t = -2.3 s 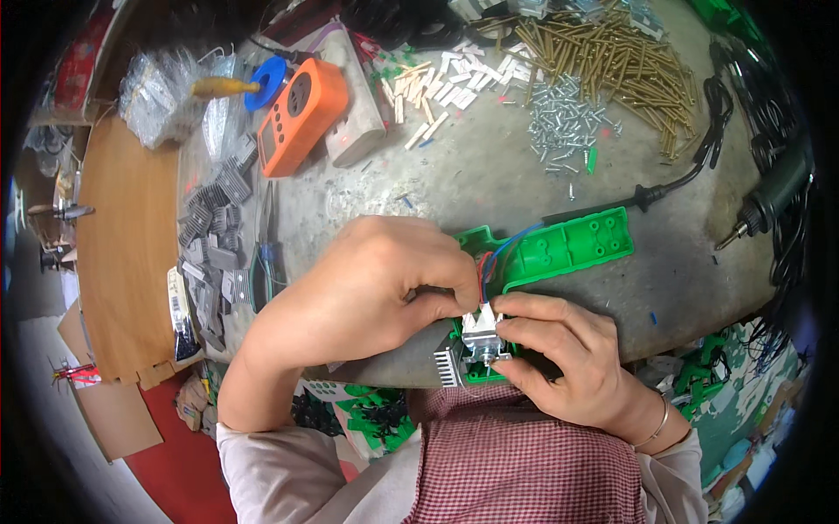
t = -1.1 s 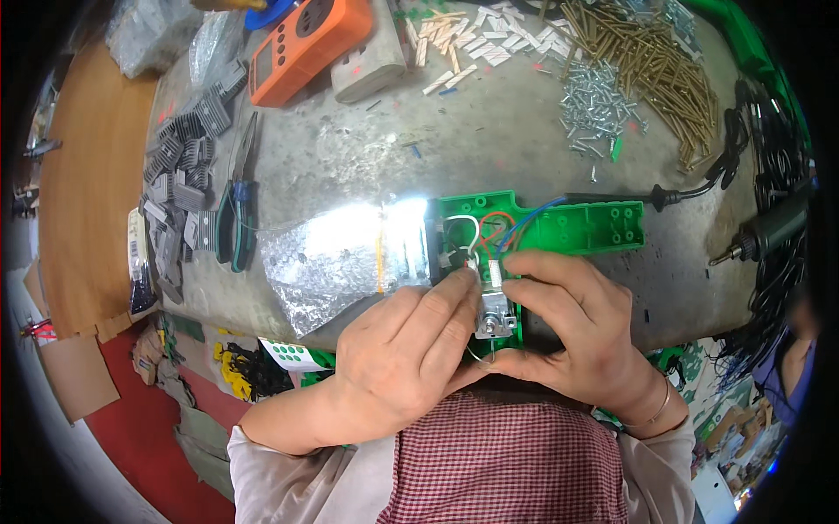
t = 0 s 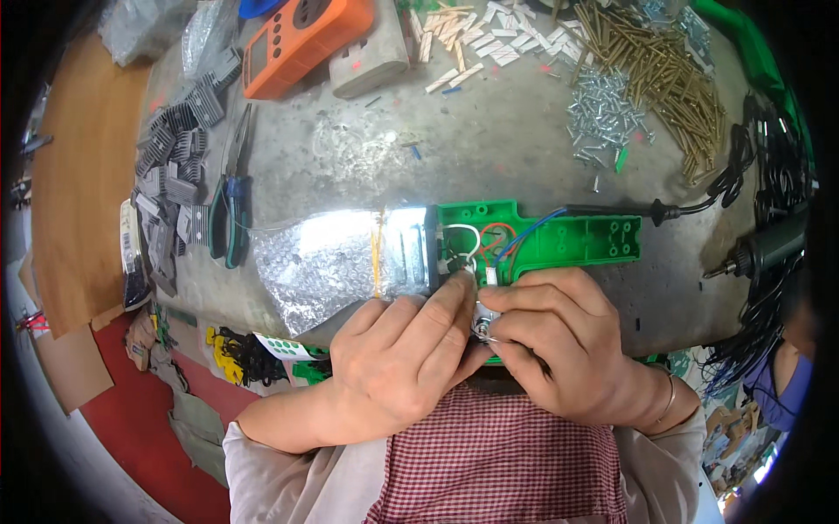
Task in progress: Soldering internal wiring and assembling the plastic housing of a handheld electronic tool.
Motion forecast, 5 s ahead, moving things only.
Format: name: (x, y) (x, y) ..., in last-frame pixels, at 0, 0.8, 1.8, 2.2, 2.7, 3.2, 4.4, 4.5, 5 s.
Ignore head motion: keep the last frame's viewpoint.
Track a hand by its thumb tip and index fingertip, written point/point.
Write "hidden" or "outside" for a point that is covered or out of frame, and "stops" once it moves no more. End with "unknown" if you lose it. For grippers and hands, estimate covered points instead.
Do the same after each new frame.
green tool body with bubble-wrapped metal plate: (452, 249) (453, 244) (458, 239) (461, 235) (454, 241) (455, 244) (446, 244) (444, 244) (432, 243)
metal thermostat with white terminals: (485, 318) (491, 298) (485, 277) hidden hidden hidden hidden hidden hidden
black power cord: (728, 177) (724, 187) (726, 187) (725, 195) (719, 200) (719, 203) (711, 208) stops
left hand: (471, 339)/(457, 298) (498, 359)/(492, 321) (485, 345)/(492, 304) (493, 340)/(497, 306) (488, 348)/(493, 298) (481, 344)/(489, 298) (486, 351)/(491, 321) (490, 355)/(493, 321) (488, 354)/(503, 289)
right hand: (496, 348)/(496, 317) (665, 258)/(672, 229) (648, 271)/(651, 240) (569, 259)/(573, 227) (540, 266)/(533, 239) (543, 265)/(519, 241) (504, 282)/(493, 246) (508, 281)/(496, 244) (491, 284)/(480, 239)

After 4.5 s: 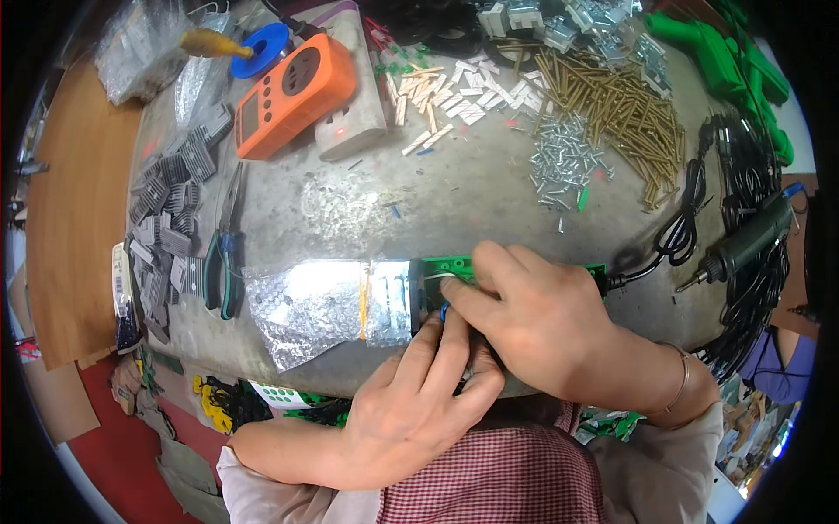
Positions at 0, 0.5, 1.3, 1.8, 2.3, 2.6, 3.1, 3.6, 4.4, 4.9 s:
green tool body with bubble-wrapped metal plate: (425, 293) (414, 293) (424, 293) (427, 286) (426, 284) (432, 283) (427, 286) (436, 276) (426, 281) (428, 279)
green plastic housing half: (705, 50) (705, 50) (705, 50) (706, 52) (659, 32) stops
green plastic housing cover: hidden (763, 75) (763, 75) (763, 75) (763, 75) (770, 87) (673, 159) (703, 146) (672, 251) (734, 305)
left hand: (476, 391)/(475, 359) (474, 390)/(482, 330) (461, 396)/(481, 307) (462, 389)/(481, 305) (462, 386)/(479, 302) (471, 387)/(490, 302) (477, 391)/(495, 305) (479, 390)/(517, 289) (477, 377)/(520, 291) (474, 391)/(526, 285)
right hand: (486, 322)/(472, 290) (470, 326)/(457, 287) outside/(644, 9) (658, 15)/(656, 34) (689, 79)/(701, 82) (747, 66)/(753, 76) (696, 202)/(683, 145) (727, 158)/(730, 121) (619, 278)/(617, 259) (672, 313)/(668, 228)

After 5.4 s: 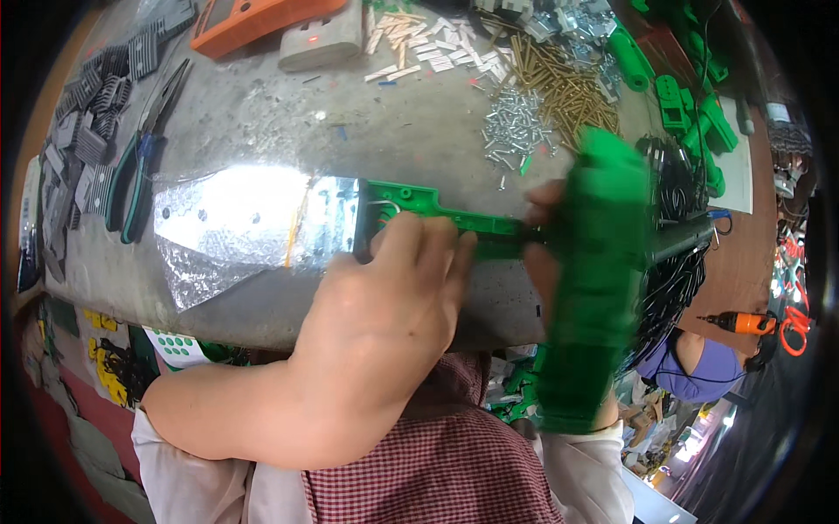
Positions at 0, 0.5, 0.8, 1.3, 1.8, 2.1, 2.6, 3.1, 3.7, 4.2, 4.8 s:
green tool body with bubble-wrapped metal plate: (375, 216) (324, 231) (316, 231) (316, 238) (306, 261) (347, 247) (353, 224) (354, 217) (361, 227) stops
green plastic housing cover: (596, 269) (441, 259) (436, 257) (411, 259) (404, 236) (413, 273) (404, 245) (402, 245) (398, 252) stops
left hand: (405, 337)/(447, 245) (369, 358)/(364, 283) (365, 346)/(367, 285) (369, 343)/(367, 284) (368, 330)/(379, 286) (354, 335)/(350, 255) (395, 344)/(425, 248) (371, 338)/(408, 246) (415, 196)/(433, 147) (472, 143)/(477, 127) (387, 190)/(403, 174)
right hand: (525, 240)/(540, 194) (489, 263)/(478, 208) (487, 259)/(475, 204) (431, 318)/(419, 286) (394, 355)/(410, 330) (442, 322)/(409, 287) (447, 333)/(424, 317) (473, 304)/(458, 271) (550, 203)/(554, 175) (532, 138)/(535, 131) (540, 229)/(546, 211)

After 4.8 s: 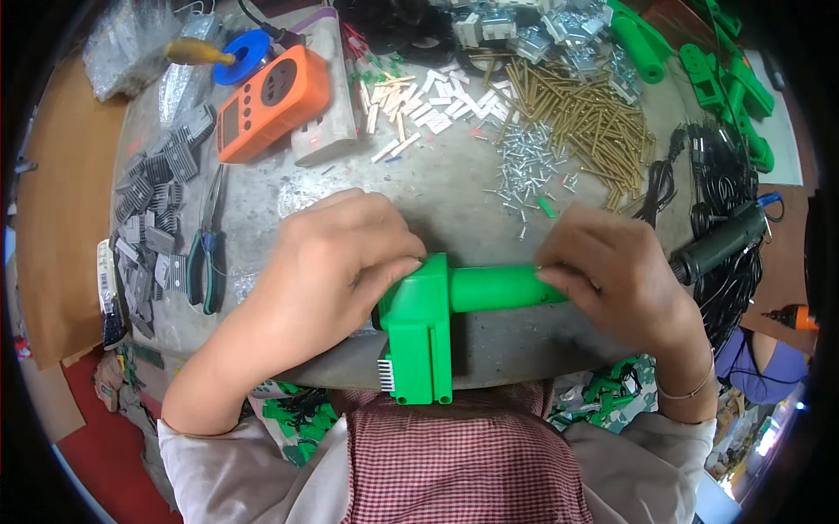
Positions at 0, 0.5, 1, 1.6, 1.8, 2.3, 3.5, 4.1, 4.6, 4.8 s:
green tool body with bubble-wrapped metal plate: (380, 308) (380, 308) (380, 308) (380, 308) (380, 308) (380, 308) (380, 308) (319, 299) (323, 292) (310, 300)
green plastic housing cover: (422, 312) (422, 312) (422, 312) (422, 312) (422, 312) (422, 312) (422, 312) (420, 345) (424, 337) (419, 320)
long brass screw: hidden hidden hidden hidden hidden hidden (571, 151) (479, 322) hidden hidden
left hand: (401, 265)/(410, 251) (437, 222)/(447, 208) (473, 192)/(485, 177) (404, 418)/(406, 407) (398, 415)/(397, 403) (394, 408)/(387, 394) (510, 285)/(534, 185) (470, 293)/(515, 266) (466, 288)/(514, 260) (457, 275)/(483, 258)
right hand: (552, 275)/(553, 259) (581, 284)/(565, 263) (569, 307)/(566, 295) (454, 410)/(440, 395) (538, 332)/(545, 321) (578, 274)/(579, 267) (563, 251)/(588, 150) (497, 326)/(495, 314) (456, 327)/(456, 309) (620, 306)/(648, 279)

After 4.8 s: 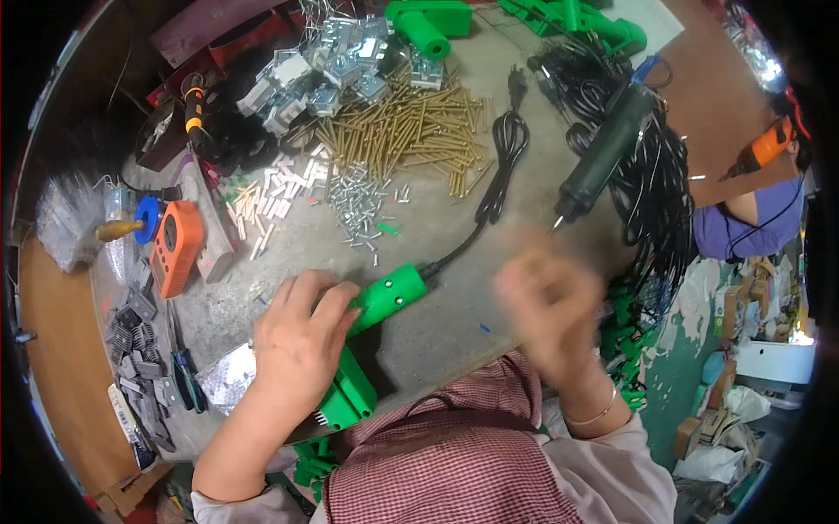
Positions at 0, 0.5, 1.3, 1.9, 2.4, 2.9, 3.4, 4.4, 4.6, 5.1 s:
green tool body with bubble-wrapped metal plate: (249, 369) (294, 348) (328, 357) (332, 356) (341, 338) (337, 328) (309, 322) (318, 315) (323, 321) (346, 368)
green plastic housing cover: (343, 360) (355, 337) (357, 342) (357, 342) (380, 324) (376, 317) (354, 306) (360, 297) (364, 302) (392, 352)
dark green electric screwdriver: (606, 151) (644, 171) (361, 294) (364, 361) (203, 371) (224, 361) (348, 496) (417, 472) (436, 459) (518, 220)
left hand: (348, 314)/(354, 292) (393, 331)/(386, 286) (418, 335)/(404, 307) (410, 334)/(401, 301) (389, 405)/(387, 362) (386, 389)/(387, 352) (375, 367)/(379, 336) (395, 365)/(377, 340) (403, 376)/(383, 348) (356, 399)/(304, 345)
right hand: (510, 274)/(525, 234) (651, 157)/(635, 105) (529, 449)/(427, 196) (516, 498)/(419, 297) outside/(186, 300) (234, 505)/(188, 305) outside outside outside (594, 157)/(543, 137)

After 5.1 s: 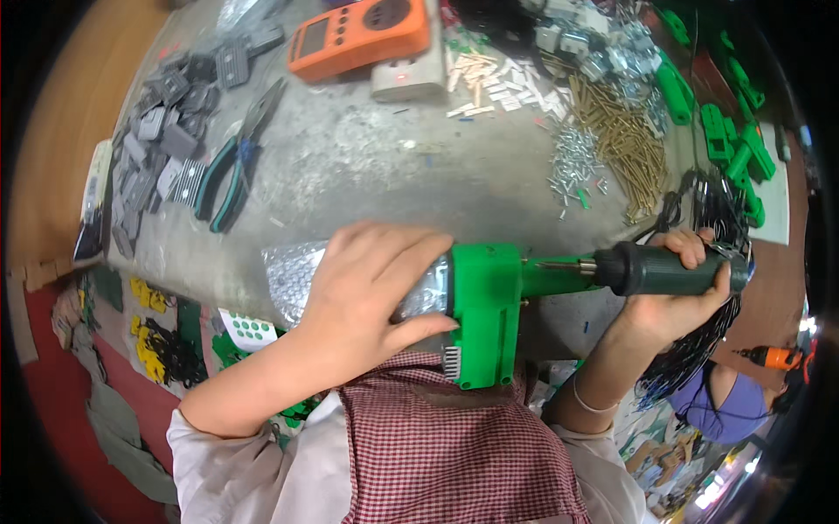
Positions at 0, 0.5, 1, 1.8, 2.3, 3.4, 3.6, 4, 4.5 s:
green tool body with bubble-wrapped metal plate: (439, 288) (431, 289) (433, 290) (451, 299) (389, 271) (432, 286) (438, 287) (441, 290) (427, 285)
green plastic housing cover: (489, 299) (482, 299) (482, 301) (502, 298) (507, 297) (484, 301) (487, 303) (487, 301) (479, 302)
dark green electric screwdriver: (671, 270) (659, 275) (654, 275) (650, 277) hidden (649, 304) stops
long brass screw: (531, 261) (513, 272) (511, 283) hidden hidden hidden hidden hidden hidden
left hand: (447, 329)/(440, 241) (447, 327)/(430, 246) (453, 334)/(434, 259) (465, 334)/(450, 263) (470, 338)/(474, 258) (439, 325)/(432, 243) (448, 325)/(436, 247) (456, 327)/(438, 247) (447, 331)/(448, 242)
right hand: (728, 271)/(713, 235) (712, 272)/(696, 244) (707, 270)/(689, 244) (701, 264)/(691, 248) unknown

